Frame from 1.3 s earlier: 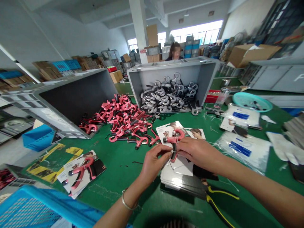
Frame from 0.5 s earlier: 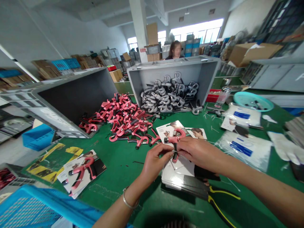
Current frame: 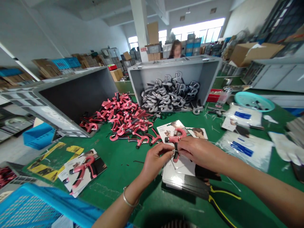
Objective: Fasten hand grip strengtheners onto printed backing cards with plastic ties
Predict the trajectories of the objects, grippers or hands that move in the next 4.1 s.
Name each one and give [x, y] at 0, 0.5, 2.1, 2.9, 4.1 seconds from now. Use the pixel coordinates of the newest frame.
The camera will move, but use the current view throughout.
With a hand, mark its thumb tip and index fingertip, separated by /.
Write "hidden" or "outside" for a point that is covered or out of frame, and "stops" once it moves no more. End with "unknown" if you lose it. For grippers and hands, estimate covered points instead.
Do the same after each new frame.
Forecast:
pink and black hand grip strengthener: [176, 140] [175, 140] [178, 141] [185, 138] [187, 140]
printed backing card: [181, 158] [180, 159] [182, 143] [184, 141] [187, 145]
yellow and black cutting pliers: [214, 195] [214, 195] [214, 195] [268, 177] [204, 146]
white plastic zip tie: [174, 150] [173, 150] [175, 156] [184, 156] [187, 156]
left hand: [173, 153]/[174, 151] [173, 153]/[174, 150] [166, 156]/[166, 151] [178, 141]/[173, 135] [182, 144]/[179, 137]
right hand: [180, 150]/[179, 157] [180, 151]/[179, 157] [215, 156]/[208, 152] [263, 183]/[245, 174] [212, 150]/[202, 140]

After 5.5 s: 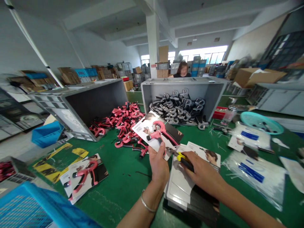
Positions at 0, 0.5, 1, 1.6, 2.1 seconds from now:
pink and black hand grip strengthener: [161, 132] [147, 143] [85, 171] stops
printed backing card: [157, 134] [139, 143] [88, 171] stops
yellow and black cutting pliers: [183, 159] [205, 186] [227, 214] stops
printed backing card: hidden hidden [195, 176] [187, 167] [180, 160]
left hand: [164, 143]/[160, 139] [137, 147]/[132, 144] unknown

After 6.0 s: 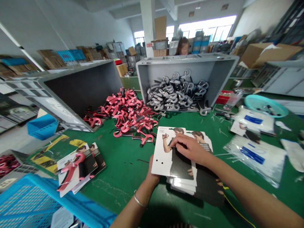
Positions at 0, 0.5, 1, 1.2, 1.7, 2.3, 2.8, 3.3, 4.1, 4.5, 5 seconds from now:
printed backing card: [172, 153] [173, 153] [173, 152] [170, 152] [176, 148] [177, 143] [187, 157] [188, 157] [187, 158] [188, 158] [189, 160]
white plastic zip tie: [170, 145] [170, 145] [170, 144] [169, 144] [188, 133] hidden hidden hidden hidden hidden hidden
white plastic zip tie: hidden hidden hidden hidden hidden [221, 131] [184, 129] [181, 126] [175, 135] [172, 140] [170, 141]
right hand: [178, 145]/[172, 148] [178, 145]/[172, 148] [178, 145]/[172, 148] [174, 148]/[171, 147] [198, 134]/[194, 133] [226, 135]/[223, 136] [190, 134]/[184, 133] [177, 130]/[176, 132] [173, 139]/[172, 140] stops

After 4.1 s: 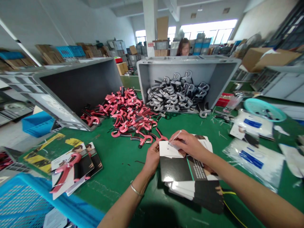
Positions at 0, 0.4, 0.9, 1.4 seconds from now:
white plastic zip tie: [175, 137] [171, 143] [169, 144] [167, 146]
left hand: [168, 150]/[166, 143] [160, 162]/[162, 162] [169, 154]/[169, 147] [159, 144]/[162, 141]
right hand: [173, 142]/[171, 143] [173, 143]/[171, 144] [172, 143]/[169, 144] [169, 149]/[169, 150]

